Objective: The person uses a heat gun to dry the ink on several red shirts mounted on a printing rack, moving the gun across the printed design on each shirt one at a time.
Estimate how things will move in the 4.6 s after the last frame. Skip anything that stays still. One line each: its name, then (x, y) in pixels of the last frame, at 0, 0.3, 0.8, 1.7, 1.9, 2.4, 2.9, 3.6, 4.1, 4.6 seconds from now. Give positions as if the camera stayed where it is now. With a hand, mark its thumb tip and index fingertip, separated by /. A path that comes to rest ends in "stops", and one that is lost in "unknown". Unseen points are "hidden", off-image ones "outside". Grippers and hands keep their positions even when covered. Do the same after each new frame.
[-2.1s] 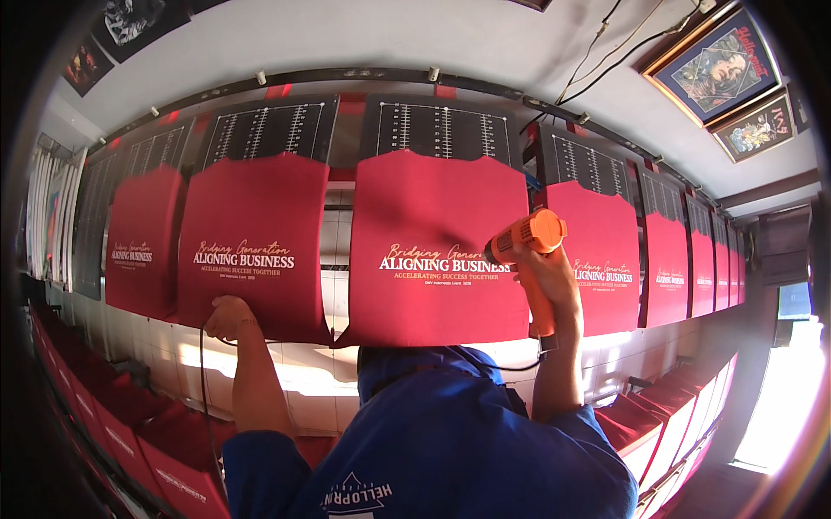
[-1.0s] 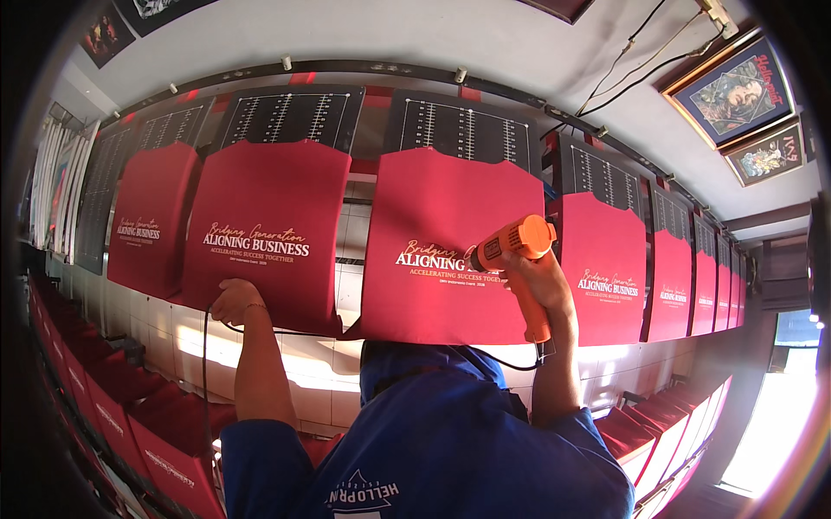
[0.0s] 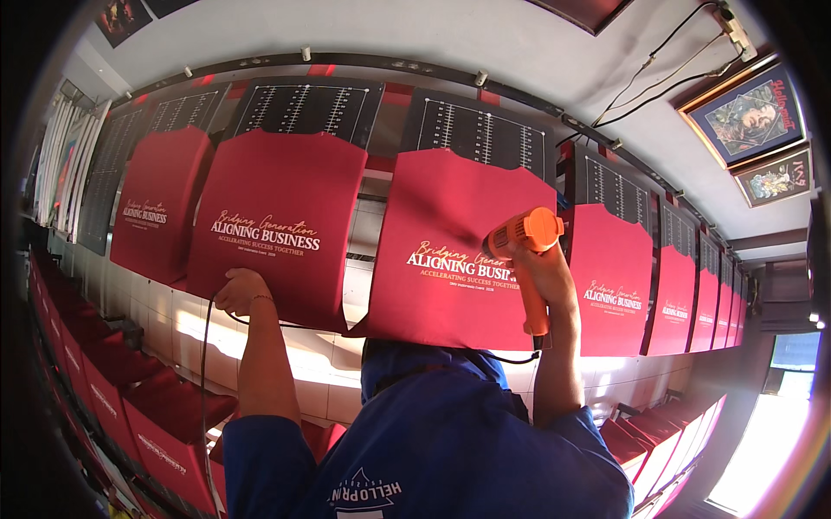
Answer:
orange heat gun: (530, 244) (510, 252) (507, 253) (488, 247) (483, 248) (483, 241) (471, 236) (456, 237) (457, 229) (460, 236)
right hand: (513, 245)/(519, 229) (497, 257)/(500, 238) (488, 260)/(492, 242) (469, 254)/(475, 235) (464, 256)/(469, 238) (463, 249)/(469, 229) (447, 246)/(452, 225) (435, 248)/(441, 227) (435, 234)/(441, 223) (439, 238)/(447, 226)

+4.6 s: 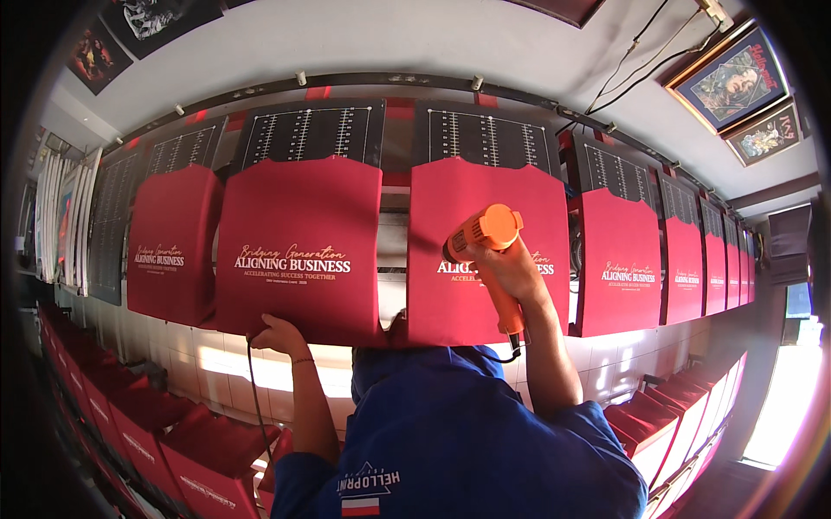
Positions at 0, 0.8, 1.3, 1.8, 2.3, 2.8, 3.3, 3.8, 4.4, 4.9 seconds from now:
orange heat gun: (490, 241) (493, 268) (505, 270) (517, 273) (534, 270) (544, 271) (550, 272) (559, 273) (572, 274) (582, 276)
right hand: (471, 246)/(476, 234) (468, 275)/(479, 255) (482, 278)/(493, 258) (499, 276)/(506, 263) (514, 272)/(524, 256) (526, 273)/(537, 256) (533, 272)/(545, 256) (545, 272)/(557, 256) (557, 273)/(571, 258) (570, 275)/(581, 260)

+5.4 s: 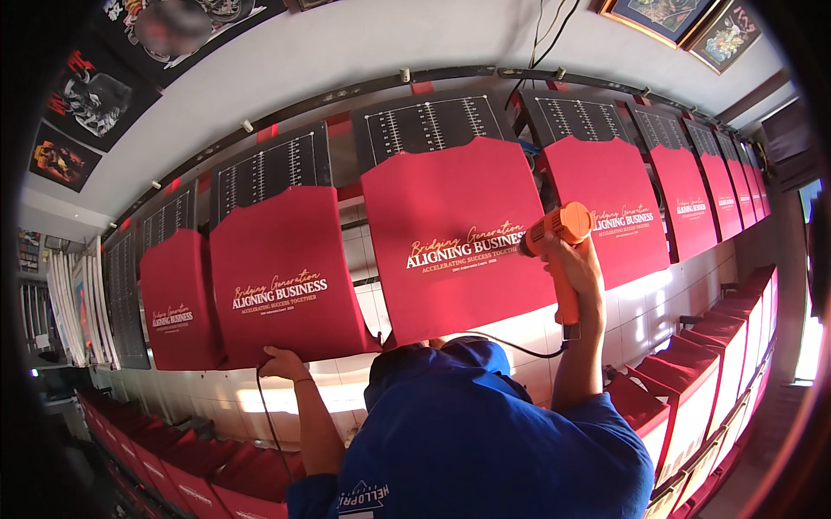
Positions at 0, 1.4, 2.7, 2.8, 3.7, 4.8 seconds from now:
orange heat gun: (560, 240) (309, 275) (295, 269) (291, 270) (287, 272) (265, 276)
left hand: (266, 346)/(261, 363) (177, 350)/(180, 369) stops
right hand: (548, 234)/(557, 222) (289, 276)/(313, 257) (279, 272)/(295, 251) (277, 274)/(291, 256) (271, 279)/(287, 258) (250, 283)/(264, 265)

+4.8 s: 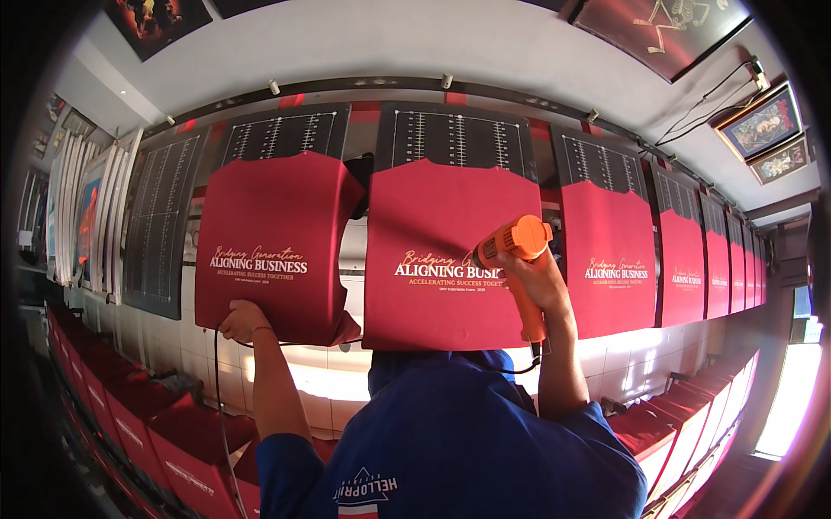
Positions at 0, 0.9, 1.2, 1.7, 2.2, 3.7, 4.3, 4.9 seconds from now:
orange heat gun: (518, 252) (511, 242) (512, 242) (492, 258) (484, 254) (462, 254) (454, 252) (443, 248)
right hand: (499, 255)/(506, 239) (492, 240)/(503, 223) (490, 243)/(500, 227) (468, 262)/(482, 242) (464, 258)/(478, 236) (436, 260)/(450, 238) (435, 258)/(446, 239) (423, 253)/(434, 231)

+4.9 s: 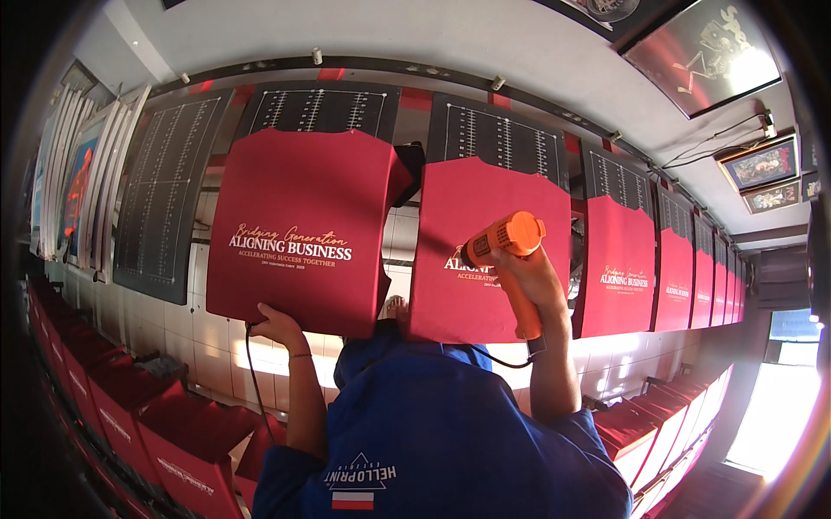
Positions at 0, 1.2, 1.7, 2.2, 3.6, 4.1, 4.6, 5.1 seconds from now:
orange heat gun: (510, 248) (500, 240) (503, 248) (504, 268) (538, 273) (552, 274) (559, 275) (567, 277)
right hand: (493, 251)/(500, 230) (482, 242)/(488, 225) (482, 255)/(490, 235) (482, 275)/(491, 256) (521, 277)/(529, 260) (536, 277)/(541, 260) (544, 279)/(551, 262) (555, 278)/(561, 263)

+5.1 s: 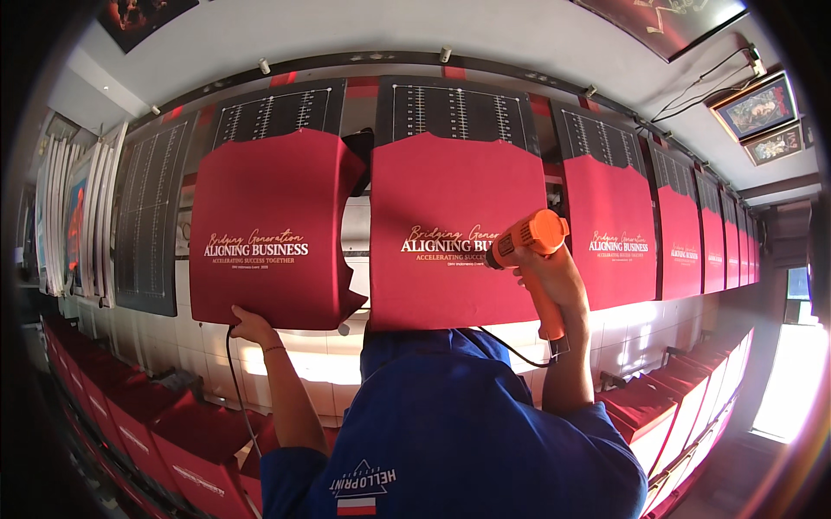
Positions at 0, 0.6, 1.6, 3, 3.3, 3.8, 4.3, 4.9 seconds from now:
orange heat gun: (534, 247) (547, 250) (559, 255) (296, 237) (289, 240) (273, 235) (266, 227) (263, 233)
right hand: (517, 249)/(527, 232) (529, 251)/(540, 235) (548, 249)/(559, 240) (276, 232)/(295, 220) (268, 238)/(284, 226) (253, 232)/(273, 218) (250, 228)/(267, 209) (246, 234)/(264, 217)

